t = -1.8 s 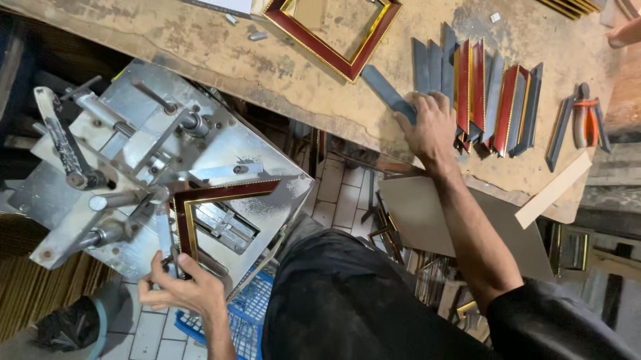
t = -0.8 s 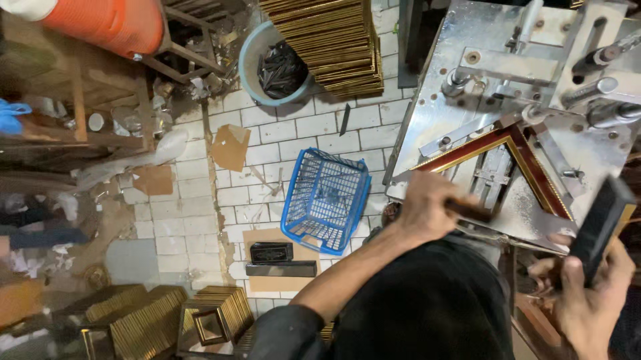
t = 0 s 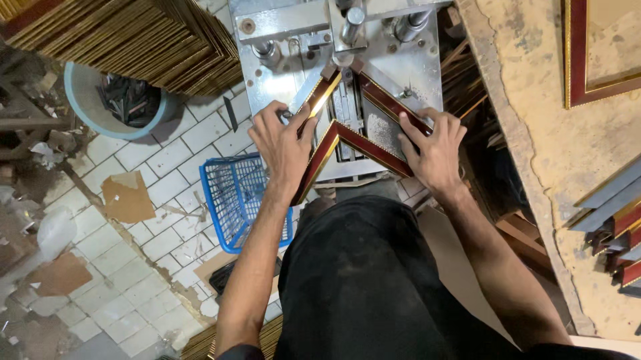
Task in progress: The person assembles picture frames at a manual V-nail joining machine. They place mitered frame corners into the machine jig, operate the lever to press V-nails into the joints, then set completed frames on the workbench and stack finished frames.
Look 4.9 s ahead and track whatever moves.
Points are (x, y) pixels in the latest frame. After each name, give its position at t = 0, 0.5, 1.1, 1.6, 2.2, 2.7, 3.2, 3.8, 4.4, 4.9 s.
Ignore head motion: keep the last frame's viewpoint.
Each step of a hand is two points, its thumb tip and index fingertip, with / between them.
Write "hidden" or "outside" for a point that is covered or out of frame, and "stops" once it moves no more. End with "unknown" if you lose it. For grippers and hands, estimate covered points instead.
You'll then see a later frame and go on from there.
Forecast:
red and gold frame assembly: (337, 130) (337, 130) (339, 152) (341, 136) (342, 143) (342, 139) (335, 148) (297, 195) (347, 157) (341, 139)
red and gold moulding strip: (317, 98) (313, 97) (325, 114) hidden hidden hidden hidden hidden hidden hidden
red and gold moulding strip: (393, 105) (367, 92) (378, 116) hidden hidden hidden hidden hidden hidden hidden
left hand: (312, 124)/(304, 110) (315, 119)/(307, 103) (336, 165)/(340, 149) (304, 135)/(292, 126) (311, 119)/(305, 108) (313, 121)/(305, 109) (316, 178)/(281, 174) (230, 195)/(227, 178) (312, 142)/(301, 124) (311, 122)/(304, 108)
right hand: (398, 132)/(401, 113) (372, 116)/(373, 96) (359, 135)/(368, 124) (385, 122)/(394, 108) (369, 115)/(370, 100) (367, 110)/(369, 96) (371, 143)/(383, 104) (387, 130)/(403, 109) (378, 140)/(381, 115) (367, 115)/(372, 99)

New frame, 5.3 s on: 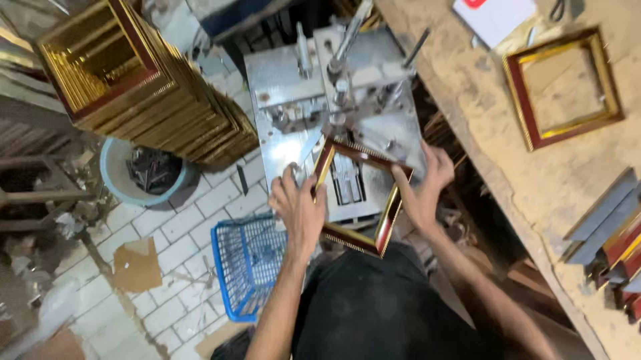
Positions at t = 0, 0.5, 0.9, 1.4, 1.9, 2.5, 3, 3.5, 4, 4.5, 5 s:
red and gold frame assembly: (357, 197) (429, 198) (619, 99) (619, 99) (619, 99) (619, 99) (619, 99) (619, 99) (619, 99) (619, 99) hidden
red and gold frame piece: hidden hidden (604, 200) (636, 193) (409, 201) (318, 171) (322, 152) (317, 155) (305, 170) (320, 165) (327, 194)
red and gold moulding strip: hidden hidden (639, 203) outside (446, 247) (376, 157) (363, 138) (364, 141) (371, 165) (396, 153) (367, 155)
red and gold moulding strip: hidden hidden hidden hidden hidden hidden hidden hidden (613, 211) (629, 196) (355, 229)
red and gold moulding strip: hidden hidden hidden hidden hidden hidden hidden hidden hidden (638, 208) (399, 236)
left hand: (324, 188)/(315, 182) (308, 206)/(302, 196) (295, 197)/(288, 196) (300, 200)/(299, 193) (382, 217)/(403, 206) (315, 195)/(303, 176) (324, 168)/(317, 155) (316, 178)/(309, 167) (288, 183)/(278, 170) (325, 196)/(321, 184) (338, 223)/(340, 214)
right hand: (394, 172)/(424, 148) (486, 227)/(499, 212) (572, 213)/(623, 210) (584, 219)/(629, 210) (448, 204)/(435, 189) (382, 180)/(390, 152) (369, 161)/(368, 145) (362, 163)/(367, 153) (585, 219)/(636, 221) (577, 218)/(593, 213) (404, 257)/(406, 230)

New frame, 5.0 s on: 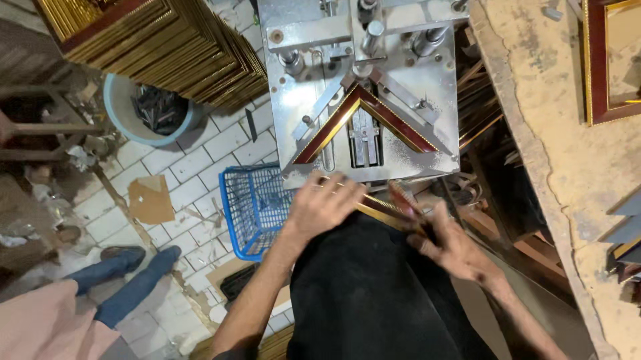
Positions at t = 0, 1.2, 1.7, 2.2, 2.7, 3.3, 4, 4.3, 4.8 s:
red and gold frame piece: (327, 128) (327, 128) (327, 128) (333, 153) (346, 148) (365, 140) (366, 142) (369, 174) (373, 144)
red and gold moulding strip: (397, 122) (397, 122) (397, 122) (374, 176) (366, 172) hidden hidden hidden hidden
red and gold moulding strip: (366, 203) (341, 103) (339, 112) (331, 115) (338, 131) hidden hidden hidden hidden
red and gold moulding strip: (413, 212) (406, 120) (387, 107) (387, 94) (401, 142) hidden hidden hidden hidden
left hand: (348, 194)/(351, 185) (338, 126)/(331, 112) (338, 126)/(333, 111) (362, 174)/(375, 158) (361, 169)/(374, 155) (339, 131)/(332, 118) (342, 128)/(335, 113) (336, 128)/(320, 106) (332, 160)/(312, 141)
right hand: (414, 235)/(421, 207) (414, 143)/(417, 127) (388, 120)/(393, 102) (399, 116)/(408, 103) (386, 137)/(372, 117) (399, 131)/(406, 117) (399, 125)/(403, 108) (375, 160)/(369, 134) (414, 152)/(425, 143)

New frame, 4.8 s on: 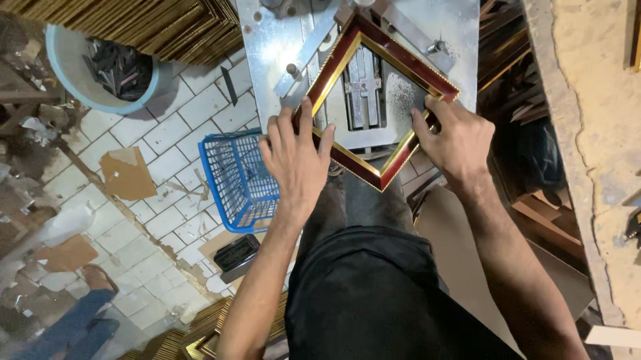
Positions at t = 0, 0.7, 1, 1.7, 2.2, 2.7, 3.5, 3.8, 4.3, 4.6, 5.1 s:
red and gold frame piece: (373, 102) (366, 98) (423, 150) outside outside outside outside outside outside hidden hidden
red and gold frame piece: hidden hidden outside outside (413, 149) (320, 91) (332, 45) (332, 68) (322, 80) (326, 63) (314, 71)
red and gold moulding strip: hidden hidden outside outside (447, 92) (394, 82) (394, 34) (397, 49) (403, 69) (400, 58) (375, 42)
red and gold moulding strip: hidden hidden hidden hidden hidden hidden hidden hidden outside (599, 149) (446, 85)
red and gold moulding strip: hidden hidden hidden hidden hidden hidden hidden outside outside (613, 172) (452, 169)
left hand: (323, 123)/(298, 101) (323, 85)/(314, 72) (360, 145)/(350, 134) (307, 110)/(299, 95) (406, 146)/(425, 149) (310, 119)/(300, 97) (328, 77)/(321, 59) (328, 97)/(316, 76) (293, 101)/(281, 87) (303, 89)/(294, 74) (418, 112)/(443, 118)
right hand: (417, 110)/(432, 98) (407, 72)/(435, 40) (429, 168)/(432, 165) (636, 151)/outside (433, 129)/(429, 109) (408, 111)/(417, 80) (391, 71)/(397, 51) (392, 77)/(408, 61) outside unknown

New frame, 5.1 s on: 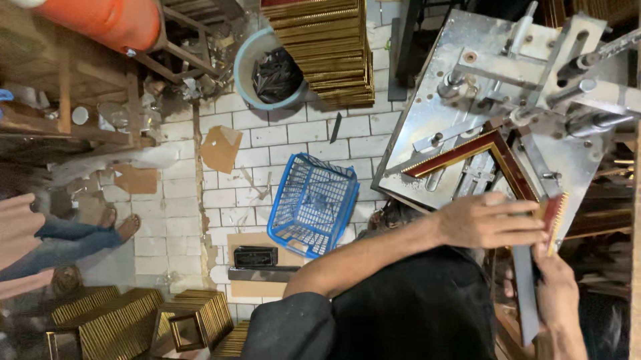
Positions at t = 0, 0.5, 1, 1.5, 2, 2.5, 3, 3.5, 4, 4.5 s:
red and gold frame piece: (451, 155) (451, 155) (451, 155) (451, 155) (458, 188) (455, 191) (492, 187) (471, 210) (489, 219) (504, 182)
red and gold moulding strip: (515, 168) (515, 168) (515, 168) (515, 168) (507, 220) (401, 233) hidden hidden hidden hidden
red and gold moulding strip: (551, 220) (372, 160) (448, 159) (466, 149) (457, 151) (502, 188) hidden hidden hidden hidden
red and gold moulding strip: (526, 290) (529, 195) (499, 203) (520, 164) (521, 162) (491, 265) hidden hidden hidden hidden
left hand: (520, 227)/(543, 242) (382, 185)/(369, 172) (419, 174)/(424, 159) (456, 165)/(459, 150) (466, 198)/(481, 178) (421, 195)/(423, 181) (455, 166)/(454, 152) (408, 217)/(385, 203) (450, 183)/(448, 155) (458, 162)/(457, 148)
right hand: (551, 248)/(526, 252) (535, 229)/(549, 205) (511, 230)/(522, 215) (509, 185)/(521, 173) (510, 184)/(525, 179) (506, 215)/(512, 194) (505, 183)/(516, 173) (494, 207)/(500, 177) (494, 241)/(523, 251) (508, 184)/(523, 172)

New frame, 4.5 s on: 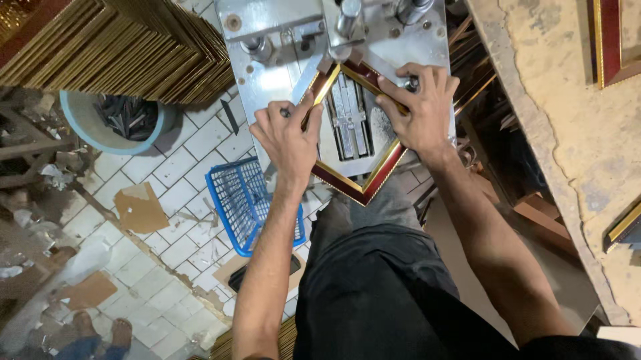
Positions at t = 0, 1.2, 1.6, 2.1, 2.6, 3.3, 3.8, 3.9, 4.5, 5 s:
red and gold frame piece: (353, 130) outside outside hidden hidden hidden hidden hidden hidden hidden
red and gold moulding strip: hidden outside outside (414, 239) (318, 112) (333, 93) (328, 117) (326, 114) (374, 115) (312, 141)
red and gold moulding strip: hidden outside outside (384, 180) (389, 106) (372, 81) (368, 106) (365, 103) (409, 106) (376, 128)
red and gold moulding strip: hidden (639, 195) (639, 195) (639, 195) (639, 195) (639, 195) (639, 195) outside (597, 164) (287, 163)
red and gold moulding strip: hidden hidden outside outside outside outside outside outside (619, 202) (432, 223)
left hand: (320, 108)/(310, 94) (308, 144)/(297, 132) (324, 151)/(316, 134) (333, 175)/(347, 169) (313, 134)/(300, 122) (321, 115)/(312, 100) (274, 119)/(255, 108) (276, 115)/(257, 105) (334, 150)/(335, 144) (297, 172)/(288, 164)
right hand: (377, 101)/(382, 81) (610, 188)/outside (615, 177)/(639, 171) (391, 188)/(376, 187) (403, 136)/(411, 114) (380, 105)/(386, 90) (613, 170)/outside (618, 189)/outside (584, 208)/(589, 194) (442, 224)/(412, 222)

